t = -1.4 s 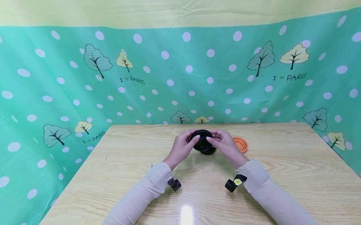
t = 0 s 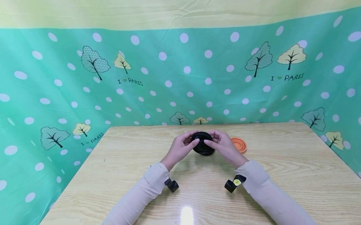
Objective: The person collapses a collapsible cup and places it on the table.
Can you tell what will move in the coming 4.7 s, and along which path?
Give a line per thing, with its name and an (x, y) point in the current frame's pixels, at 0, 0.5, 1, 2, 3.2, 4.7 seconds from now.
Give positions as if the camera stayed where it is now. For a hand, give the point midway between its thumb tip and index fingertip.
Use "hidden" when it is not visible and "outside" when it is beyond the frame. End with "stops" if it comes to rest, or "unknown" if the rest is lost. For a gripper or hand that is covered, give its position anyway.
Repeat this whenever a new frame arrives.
left hand: (197, 136) (198, 136) (197, 139) (194, 143) (193, 138) unknown

